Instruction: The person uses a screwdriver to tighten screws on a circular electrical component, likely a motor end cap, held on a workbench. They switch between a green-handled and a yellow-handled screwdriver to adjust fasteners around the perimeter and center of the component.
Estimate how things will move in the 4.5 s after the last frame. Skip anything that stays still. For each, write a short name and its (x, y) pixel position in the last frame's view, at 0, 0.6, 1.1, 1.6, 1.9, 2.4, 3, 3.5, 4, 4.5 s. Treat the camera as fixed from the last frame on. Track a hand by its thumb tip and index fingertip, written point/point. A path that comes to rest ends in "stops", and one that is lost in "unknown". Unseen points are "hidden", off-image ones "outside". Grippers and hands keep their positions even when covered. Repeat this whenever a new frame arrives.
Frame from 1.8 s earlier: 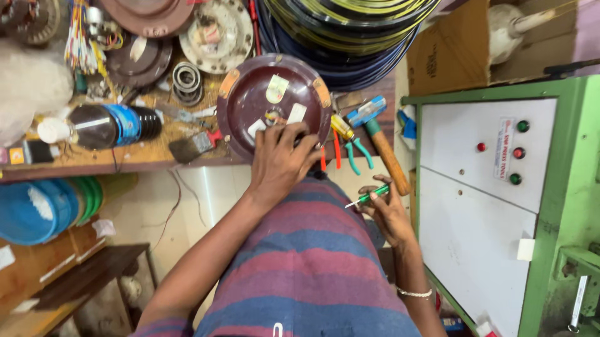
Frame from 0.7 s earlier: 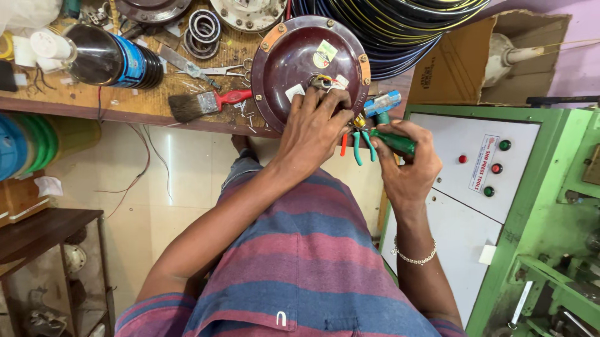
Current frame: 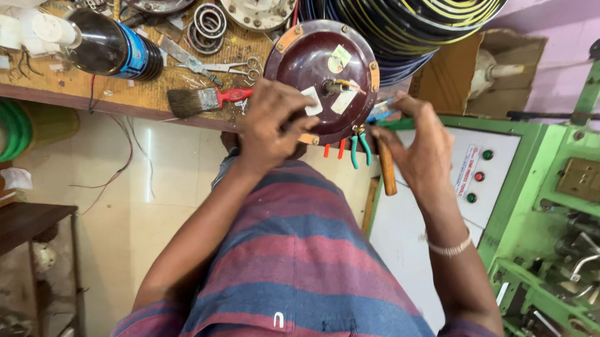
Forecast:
maroon round fan motor with stickers: (321, 81) (327, 75) (339, 76) (330, 77) (324, 77) (348, 87) (384, 73) (384, 73) (334, 91) (318, 87)
small green-handled screwdriver: (394, 124) (382, 130) (394, 130) (396, 129) (393, 142) (286, 83) (225, 49) stops
long yellow-handled screwdriver: hidden hidden hidden hidden hidden hidden hidden hidden (552, 183) (524, 42)
left hand: (323, 123)/(317, 102) (340, 102)/(354, 80) (341, 99)/(359, 77) (344, 96)/(358, 75) (353, 98)/(348, 74) (328, 84)/(328, 62) (243, 92)/(252, 101) (288, 80)/(284, 80) (319, 35)/(317, 23) (332, 34)/(340, 19)
right hand: (374, 132)/(390, 108) (372, 135)/(384, 115) (383, 135)/(394, 119) (382, 130)/(412, 115) (394, 136)/(426, 129) (375, 140)/(372, 134) (349, 133)/(353, 120) (359, 117)/(366, 102) outside outside

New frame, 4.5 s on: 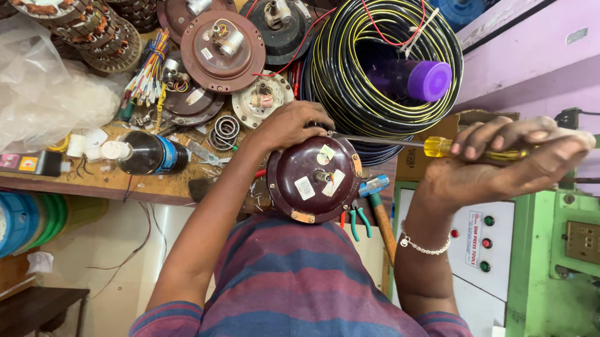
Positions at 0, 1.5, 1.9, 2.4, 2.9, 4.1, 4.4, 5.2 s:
maroon round fan motor with stickers: (314, 175) (312, 178) (310, 171) (314, 150) (316, 158) (325, 169) (325, 168) (335, 170)
long yellow-handled screwdriver: (435, 147) (392, 153) (391, 138) (430, 102) (381, 96) (467, 233) (458, 244) (433, 238)
left hand: (325, 136)/(330, 126) (330, 137)/(340, 131) (322, 179)/(339, 154) (338, 178)/(337, 161) (343, 178)/(336, 164) (341, 207)/(354, 198) (343, 207)/(355, 198) (355, 189)/(365, 134)
right hand: (576, 154)/(525, 146) (436, 155)/(468, 126) (421, 142)/(403, 119) (554, 77)/(513, 85) (485, 89)/(442, 93) (578, 242)/(579, 242) (566, 271)/(568, 269) (543, 261)/(507, 239)

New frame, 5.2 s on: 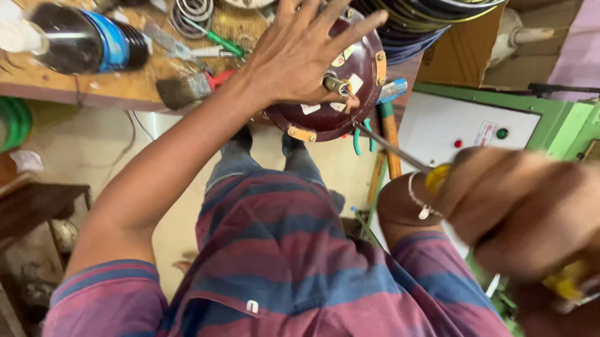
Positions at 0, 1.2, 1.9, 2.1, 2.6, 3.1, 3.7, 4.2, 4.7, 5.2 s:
maroon round fan motor with stickers: (323, 75) (324, 51) (321, 65) (319, 68) (319, 56) (316, 54) (323, 54) (319, 50) (333, 67) (337, 62)
long yellow-handled screwdriver: (438, 178) (520, 169) (504, 211) (503, 213) (489, 189) (481, 183) (467, 200) (434, 200) (455, 192) (453, 190)
left hand: (352, 102)/(381, 17) (353, 44)/outside (335, 87)/(342, 64) (334, 101)/(344, 57) (339, 82)/(317, 14) (335, 121)/(348, 102) (337, 123)/(352, 107) (339, 121)/(354, 97) (368, 94)/(399, 8) (361, 84)/(389, 19)
right hand: (575, 228)/(536, 194) outside (582, 241)/(556, 248) (578, 241)/(556, 244) outside/(577, 222) (599, 221)/(578, 216) (568, 259)/(597, 281) (512, 299)/(494, 249) (586, 280)/(528, 264) (587, 251)/(529, 220)

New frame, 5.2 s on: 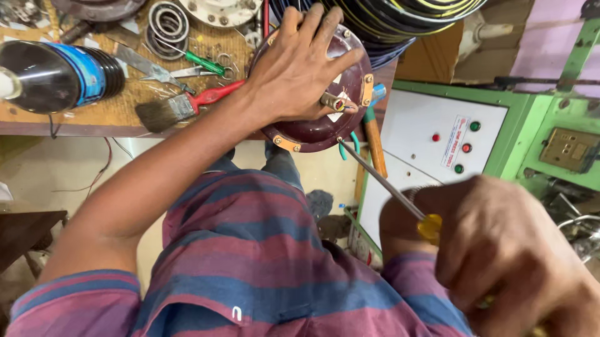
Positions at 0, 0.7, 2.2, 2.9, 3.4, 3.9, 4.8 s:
maroon round fan motor with stickers: (311, 89) (315, 89) (295, 110) (295, 101) (296, 107) (296, 110) (304, 78)
long yellow-handled screwdriver: (430, 227) (439, 223) (497, 208) (497, 131) (490, 142) (499, 170) outside
left hand: (336, 108)/(359, 46) (363, 115)/(370, 47) (306, 125)/(300, 96) (326, 44)/(348, 18) (333, 57)/(341, 40) (332, 57)/(340, 42) (322, 112)/(328, 94)
right hand: (554, 289)/(501, 260) (558, 288)/(503, 230) (599, 260)/(564, 246) outside outside outside outside

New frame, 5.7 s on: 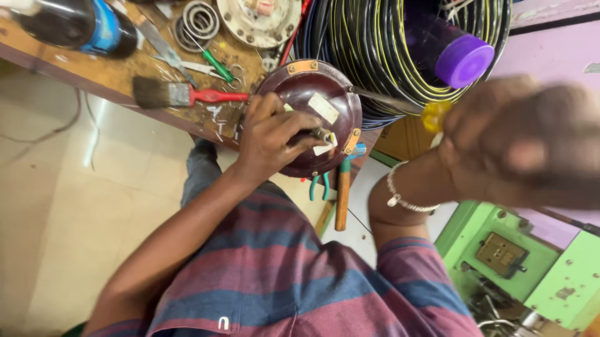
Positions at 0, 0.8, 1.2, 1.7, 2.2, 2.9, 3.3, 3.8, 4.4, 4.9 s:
maroon round fan motor with stickers: (304, 118) (293, 127) (300, 126) (313, 138) (316, 123) (332, 125) (340, 126) (338, 130) (334, 125) (322, 129)
long yellow-handled screwdriver: (435, 116) (431, 131) (448, 220) (413, 259) (397, 277) (426, 282) (426, 276) (457, 288) (422, 254) (419, 298)
left hand: (321, 142)/(317, 121) (312, 136)/(322, 112) (321, 139)/(304, 109) (322, 154)/(309, 117) (321, 173)/(330, 173) unknown
right hand: (556, 170)/(512, 152) (568, 177)/(514, 138) (568, 292)/(520, 268) (519, 330)/(495, 305) outside outside (442, 273)/(439, 272) outside/(498, 329) outside/(466, 301) outside

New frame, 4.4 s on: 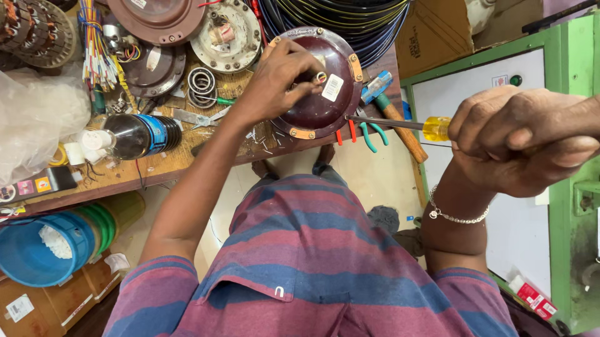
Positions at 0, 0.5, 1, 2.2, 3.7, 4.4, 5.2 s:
maroon round fan motor with stickers: (310, 83) (306, 94) hidden (301, 92) (311, 95) (310, 90) (312, 98)
long yellow-handled screwdriver: (435, 129) (411, 156) (456, 159) (413, 151) (400, 170) (404, 149) (441, 142)
left hand: (319, 92)/(318, 73) (332, 114)/(356, 57) unknown
right hand: (592, 156)/(516, 146) (547, 238)/(480, 207) (599, 204)/(557, 202) (538, 192)/(525, 187) (496, 237)/(486, 220) (473, 220)/(490, 216) (563, 168)/(524, 162)

